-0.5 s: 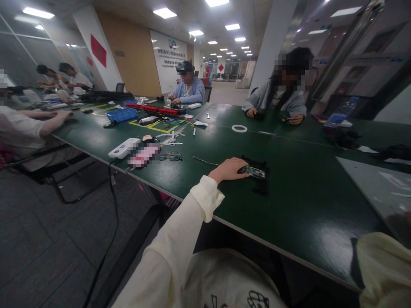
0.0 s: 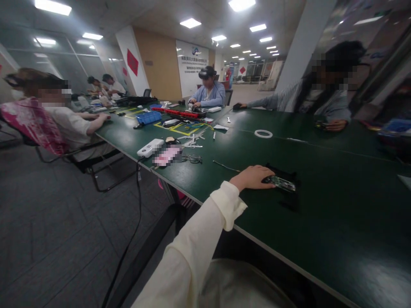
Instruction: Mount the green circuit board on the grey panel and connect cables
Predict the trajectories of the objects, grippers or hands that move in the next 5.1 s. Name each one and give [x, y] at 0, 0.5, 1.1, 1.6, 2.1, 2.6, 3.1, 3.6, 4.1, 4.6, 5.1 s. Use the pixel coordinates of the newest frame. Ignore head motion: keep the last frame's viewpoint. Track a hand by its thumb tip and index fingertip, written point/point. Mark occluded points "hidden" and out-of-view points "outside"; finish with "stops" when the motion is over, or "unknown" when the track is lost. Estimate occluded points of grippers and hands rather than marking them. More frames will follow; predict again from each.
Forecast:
green circuit board in black bracket: [281, 183] [281, 184] [281, 184] [284, 184] [283, 185] [285, 184] [285, 184] [276, 170] [265, 149] [264, 149] [265, 152]
grey panel: [406, 181] outside outside outside outside outside outside outside [370, 220] [336, 218] [314, 211]
white tape strip: hidden outside [357, 199] [383, 192] outside [342, 179] [338, 177] [320, 175] [279, 179] [255, 192] [261, 199]

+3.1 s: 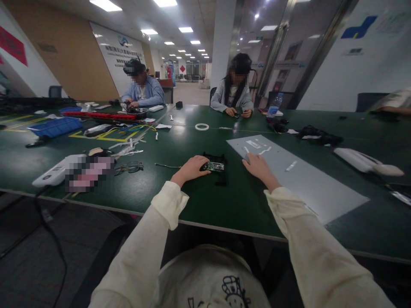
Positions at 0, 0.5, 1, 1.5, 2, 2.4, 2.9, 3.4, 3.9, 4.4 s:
green circuit board in black bracket: [216, 167] [208, 157] [196, 142] [195, 142] [197, 144] [199, 147] [202, 147] [209, 151] [218, 161] [225, 168]
grey panel: [292, 173] [282, 173] [255, 176] [235, 184] [225, 183] [222, 181] stops
white tape strip: [247, 151] [237, 153] [210, 164] [191, 183] [198, 187] [223, 170] [251, 152] [235, 152] [242, 150] [245, 146]
white tape strip: [291, 166] [291, 166] [291, 166] [291, 166] [291, 166] [291, 166] [291, 166] [291, 166] [246, 162] [241, 152]
left hand: [209, 172]/[210, 163] [203, 164]/[202, 155] [195, 152]/[191, 144] [193, 151]/[189, 144] [195, 153]/[191, 145] [197, 155]/[194, 146] [200, 155]/[197, 146] [204, 159]/[203, 150] [213, 167]/[212, 157] [219, 174]/[221, 164]
right hand: [243, 161]/[247, 157] [235, 166]/[238, 157] [215, 184]/[214, 169] [206, 206]/[196, 189] [209, 192]/[202, 192] [222, 179]/[218, 180] [253, 156]/[252, 157] [238, 158]/[237, 159] [243, 156]/[245, 156] [245, 151]/[247, 153]

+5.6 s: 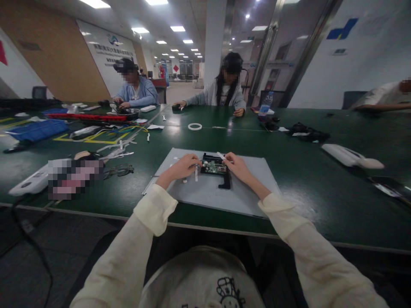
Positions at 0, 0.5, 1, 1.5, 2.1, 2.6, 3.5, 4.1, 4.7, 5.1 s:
white tape strip: [220, 155] [220, 155] [220, 154] [221, 155] [222, 157] [235, 152] [226, 150] stops
white tape strip: [196, 174] [196, 174] [196, 174] [196, 174] [196, 174] [196, 174] hidden hidden [193, 170] [191, 166]
left hand: [193, 167]/[202, 167] [200, 170]/[199, 172] [197, 157]/[197, 160] [200, 156]/[203, 159] [201, 159]/[203, 161] [191, 160]/[190, 155] [216, 178]/[217, 163] [213, 171]/[214, 157] [192, 164]/[195, 158] [193, 173]/[193, 156]
right hand: [223, 161]/[224, 162] [224, 161]/[224, 162] [224, 160]/[224, 161] [224, 160]/[224, 161] [224, 162]/[225, 164] [238, 158]/[237, 160] [228, 154]/[228, 156] stops

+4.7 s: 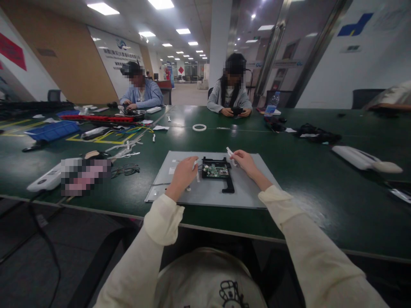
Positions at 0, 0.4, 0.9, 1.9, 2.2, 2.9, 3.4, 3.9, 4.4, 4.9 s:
white tape strip: [234, 163] [234, 163] [234, 163] [234, 163] [234, 163] [230, 160] [222, 156] [222, 157] [213, 159] [209, 155]
left hand: [197, 164]/[199, 159] [198, 174]/[197, 157] [196, 171]/[195, 156] [194, 172]/[196, 160] [197, 172]/[197, 162] [201, 162]/[202, 156] [219, 155]/[220, 157] [216, 151]/[219, 153] [207, 145]/[209, 148] [206, 149]/[209, 140]

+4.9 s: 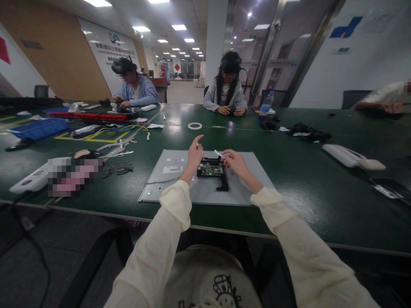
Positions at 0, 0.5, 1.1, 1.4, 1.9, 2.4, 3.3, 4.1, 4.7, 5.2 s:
white tape strip: [218, 154] [215, 155] hidden hidden hidden hidden [220, 161] [223, 164] hidden hidden
white tape strip: [204, 154] hidden hidden hidden hidden hidden hidden hidden [218, 154] [221, 151]
left hand: [201, 148]/[204, 138] [209, 155]/[213, 152] [212, 161]/[218, 158] [213, 162]/[217, 159] [211, 161]/[216, 152] [213, 162]/[217, 158] [213, 162]/[217, 158] [220, 155]/[217, 148] [219, 149]/[222, 139] [221, 150]/[224, 138]
right hand: [224, 157]/[221, 155] [221, 160]/[219, 157] [220, 161]/[217, 158] [219, 160]/[218, 157] [222, 156]/[221, 155] [223, 160]/[220, 160] [226, 164]/[225, 163] [233, 162]/[230, 152] [220, 158]/[218, 159] [220, 155]/[218, 157]

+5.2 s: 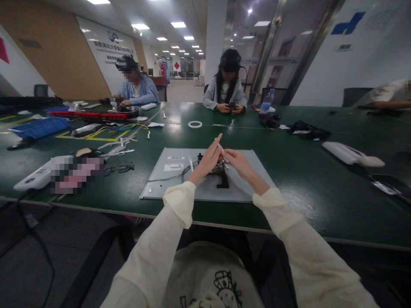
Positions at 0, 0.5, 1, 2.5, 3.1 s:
white tape strip: [221, 149] [228, 165] [229, 169] [224, 178] [225, 177]
left hand: [221, 147]/[224, 136] [218, 150]/[220, 146] [221, 170]/[223, 168] [210, 180]/[210, 177] [211, 182]/[212, 183]
right hand: [221, 153]/[218, 155] [225, 157]/[225, 163] [228, 170]/[232, 176] [236, 176]/[238, 179] [236, 176]/[239, 183]

